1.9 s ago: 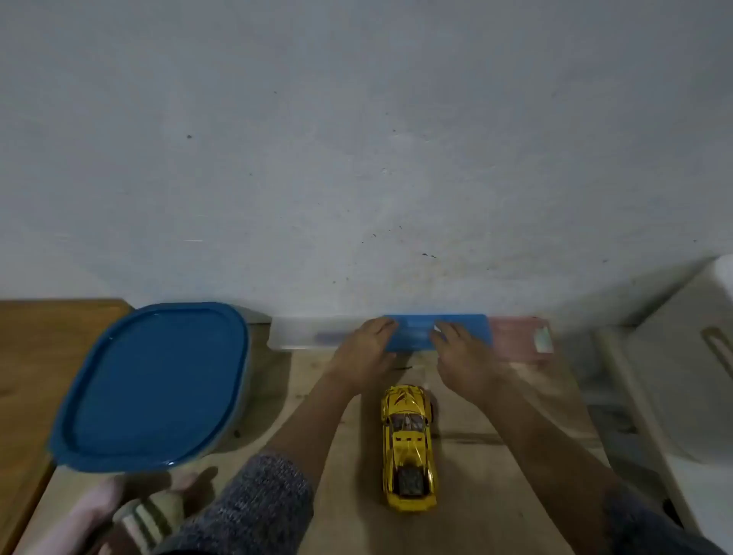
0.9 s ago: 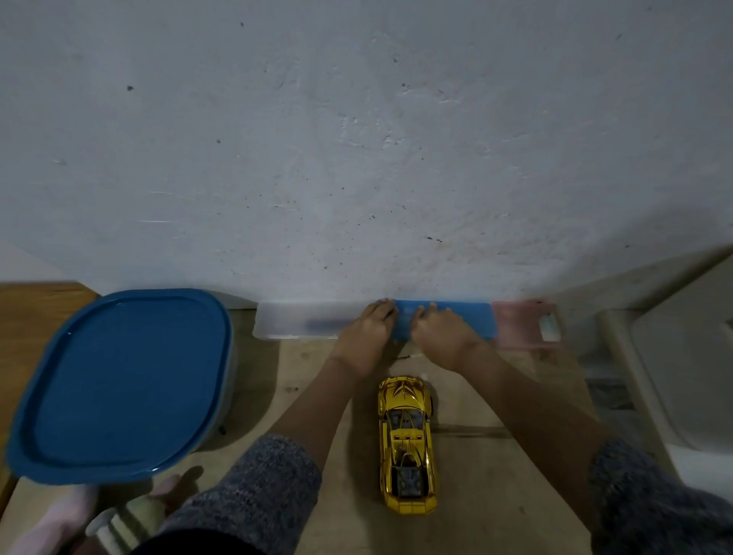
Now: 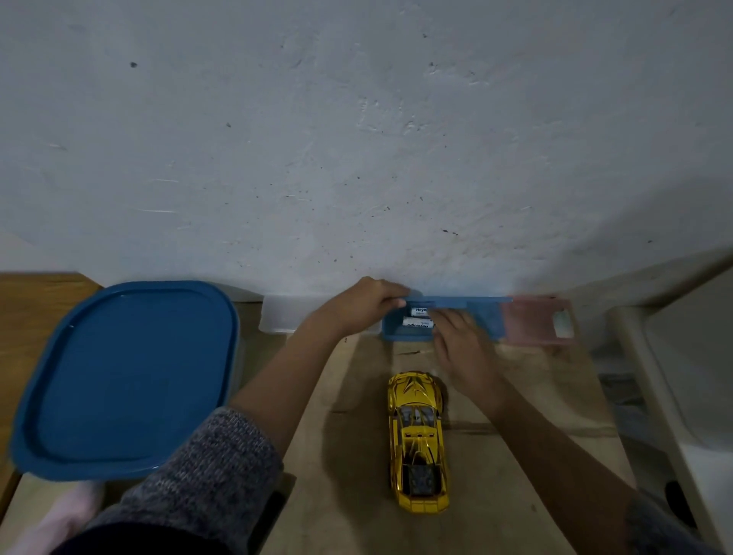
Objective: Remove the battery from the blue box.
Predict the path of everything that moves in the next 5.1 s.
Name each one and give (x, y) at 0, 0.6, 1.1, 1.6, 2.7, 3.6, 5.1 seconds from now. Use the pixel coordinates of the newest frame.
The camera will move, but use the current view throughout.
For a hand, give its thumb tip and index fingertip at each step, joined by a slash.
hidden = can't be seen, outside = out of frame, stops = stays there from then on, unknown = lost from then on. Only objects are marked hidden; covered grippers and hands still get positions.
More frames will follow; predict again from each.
white AA battery: (418, 323) (410, 327) (404, 330) (459, 367) (465, 397) (465, 397) hidden
left hand: (401, 301)/(408, 290) (402, 294)/(407, 285) (399, 294)/(404, 285) (401, 307)/(406, 294) (400, 329)/(411, 302) (340, 334)/(303, 295) (306, 335)/(267, 309)
right hand: (435, 331)/(431, 313) (394, 320)/(400, 325) (388, 325)/(403, 331) (447, 359)/(456, 370) (457, 343)/(450, 323) (433, 325)/(431, 311) (312, 317)/(318, 308)

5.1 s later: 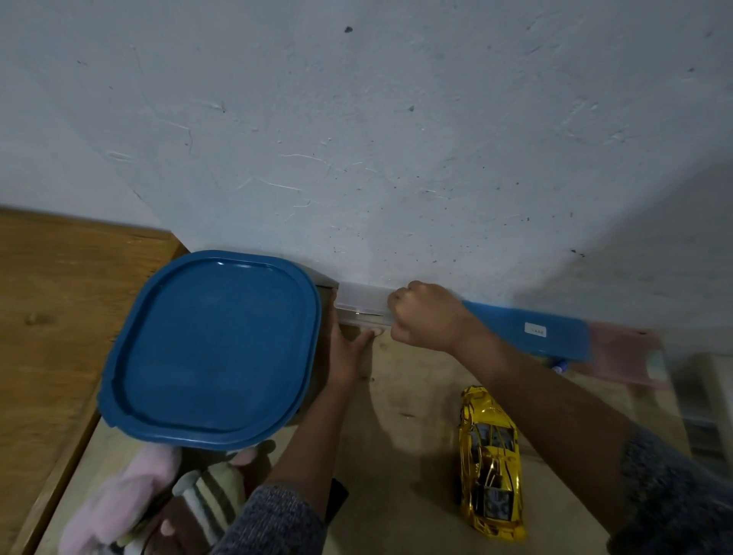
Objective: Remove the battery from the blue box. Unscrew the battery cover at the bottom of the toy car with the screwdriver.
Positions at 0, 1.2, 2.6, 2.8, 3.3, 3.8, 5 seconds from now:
gold toy car: (491, 461) (491, 461) (491, 461) (491, 461) (491, 461) (491, 461) (472, 469)
clear plastic box: (384, 308) (397, 308) (397, 323) (394, 335) (394, 334) (376, 329) (376, 329)
black-handled screwdriver: (380, 315) (395, 312) (425, 331) (428, 322) (444, 293) (510, 345) (592, 510)
left hand: (379, 330)/(340, 297) (383, 332)/(342, 293) (371, 334)/(337, 308) (368, 339)/(335, 315) (368, 344)/(335, 321) (378, 363)/(348, 331) (504, 477)/(463, 418)
right hand: (393, 314)/(398, 305) (414, 324)/(406, 314) (431, 353)/(442, 351) (423, 326)/(429, 319) (442, 299)/(441, 284) (501, 346)/(507, 354) (590, 516)/(596, 506)

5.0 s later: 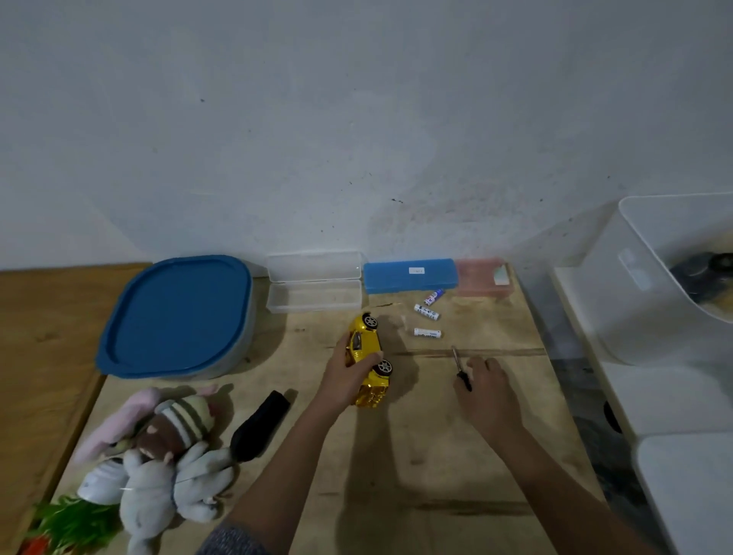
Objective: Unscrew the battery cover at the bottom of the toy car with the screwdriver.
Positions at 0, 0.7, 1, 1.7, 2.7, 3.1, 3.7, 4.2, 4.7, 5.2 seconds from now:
gold toy car: (368, 359) (348, 253) (347, 241) (314, 240) (295, 244) (304, 252) (310, 267) (322, 272) (314, 267) (319, 266)
black-handled screwdriver: (463, 375) (455, 388) (451, 395) stops
left hand: (380, 351)/(358, 328) (347, 251)/(353, 247) (330, 242)/(312, 199) (332, 314)/(285, 181) (308, 323)/(289, 206) (312, 328)/(302, 220) (320, 340)/(307, 240) (329, 345)/(315, 247) (325, 343)/(303, 220) (327, 344)/(315, 241)
right hand: (459, 378)/(467, 374) (361, 288)/(360, 290) (356, 282)/(379, 278) (339, 298)/(356, 272) (313, 256)/(345, 180) (320, 262)/(350, 193) (320, 280)/(353, 209) (335, 306)/(360, 213) (330, 300)/(361, 208) (333, 298)/(363, 211)

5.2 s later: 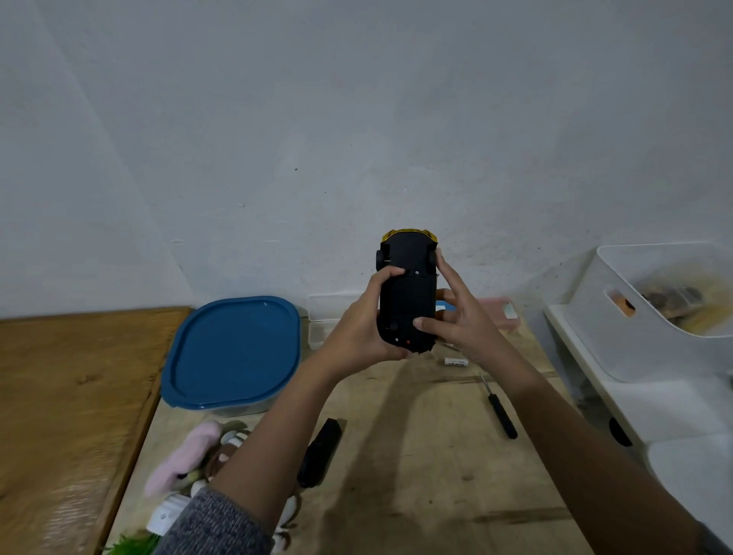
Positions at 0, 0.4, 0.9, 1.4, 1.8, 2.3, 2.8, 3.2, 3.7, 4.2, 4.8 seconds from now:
gold toy car: (408, 291) (408, 306) (426, 372) (437, 379) (431, 361) (405, 335) (392, 327) (385, 328) (380, 326) (379, 328) (376, 321)
black-handled screwdriver: (497, 406) (497, 406) (497, 406) (498, 403) (491, 372) (485, 305) (434, 307) (429, 310) (422, 308) (423, 310) (409, 297)
left hand: (415, 354)/(406, 271) (415, 367)/(407, 288) (430, 433)/(427, 355) (437, 443)/(438, 360) (437, 425)/(430, 343) (412, 400)/(400, 320) (399, 390)/(386, 309) (393, 391)/(381, 311) (388, 389)/(375, 309) (388, 392)/(375, 312) (385, 382)/(373, 304)
right hand: (413, 318)/(437, 250) (415, 333)/(434, 265) (492, 424)/(507, 411) (498, 427)/(508, 429) (485, 388)/(490, 389) (496, 295)/(500, 294) (439, 300)/(442, 290) (435, 302)/(437, 292) (428, 301)/(433, 291) (430, 300)/(434, 291) (398, 291)/(405, 300)

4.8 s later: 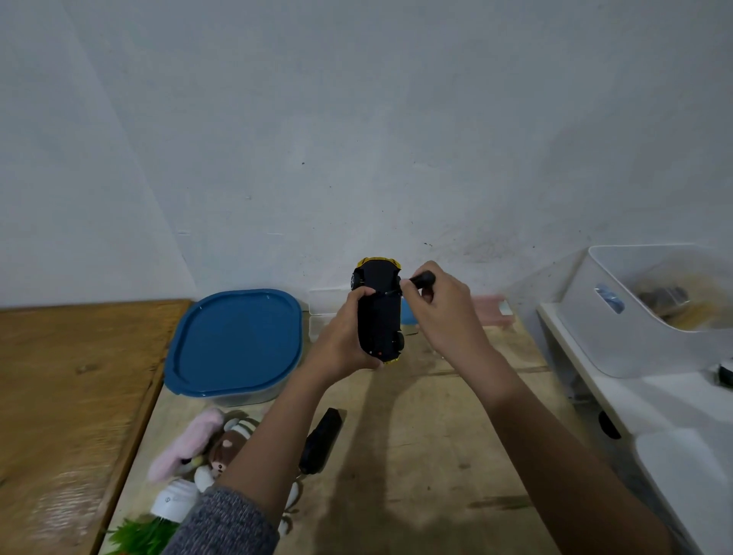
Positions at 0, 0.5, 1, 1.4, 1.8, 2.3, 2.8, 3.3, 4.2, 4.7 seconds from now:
gold toy car: (379, 310) (379, 302) (375, 301) (374, 303) (372, 303) (370, 301) (368, 301) (363, 293) stops
black-handled screwdriver: (415, 283) (418, 282) (418, 283) (417, 285) (416, 287) (404, 288) (398, 283) (398, 274) (394, 281) (396, 280)
left hand: (387, 369)/(377, 294) (388, 359)/(375, 285) (386, 359)/(371, 283) (387, 362)/(372, 286) (385, 360)/(369, 285) (380, 358)/(366, 284) (380, 357)/(365, 286) (379, 348)/(360, 278) stops
right hand: (403, 280)/(409, 288) (419, 271)/(417, 281) (426, 278)/(418, 276) (426, 280)/(417, 278) (426, 281)/(416, 279) (410, 275)/(418, 287) (404, 272)/(411, 279) (391, 276)/(395, 268) (387, 286)/(391, 275) (405, 285)/(389, 275)

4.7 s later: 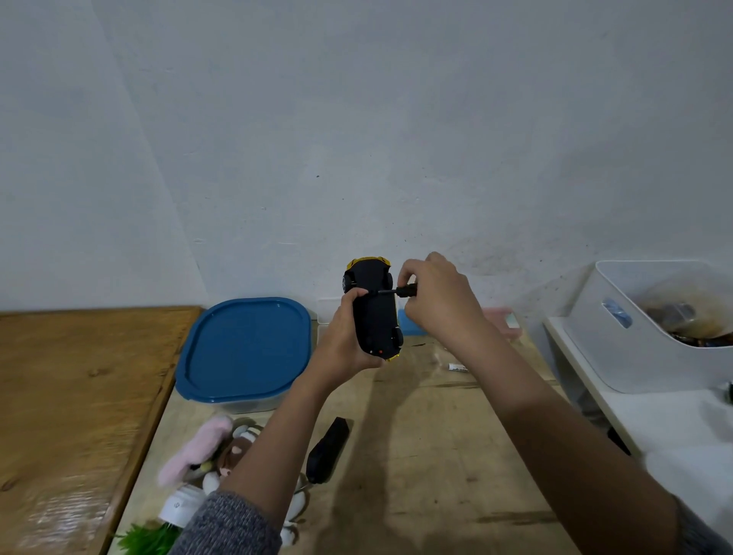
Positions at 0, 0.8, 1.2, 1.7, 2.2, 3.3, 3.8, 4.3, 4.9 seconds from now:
gold toy car: (373, 308) (381, 307) (376, 310) (382, 311) (382, 312) (387, 312) (386, 311) (381, 315) (394, 360)
black-handled screwdriver: (408, 291) (409, 282) (408, 290) (411, 293) (409, 295) (420, 297) (419, 293) (407, 297) (476, 370)
left hand: (390, 362)/(370, 292) (396, 361)/(378, 290) (392, 365)/(376, 295) (396, 367)/(380, 296) (396, 366)/(381, 295) (401, 364)/(385, 297) (399, 363)/(384, 296) (394, 368)/(379, 301) (404, 414)/(391, 345)
right hand: (416, 295)/(401, 286) (426, 289)/(407, 275) (417, 293)/(413, 284) (423, 291)/(427, 299) (422, 298)/(420, 284) (423, 287)/(437, 302) (420, 289)/(428, 294) (419, 298)/(408, 285) (474, 375)/(482, 379)

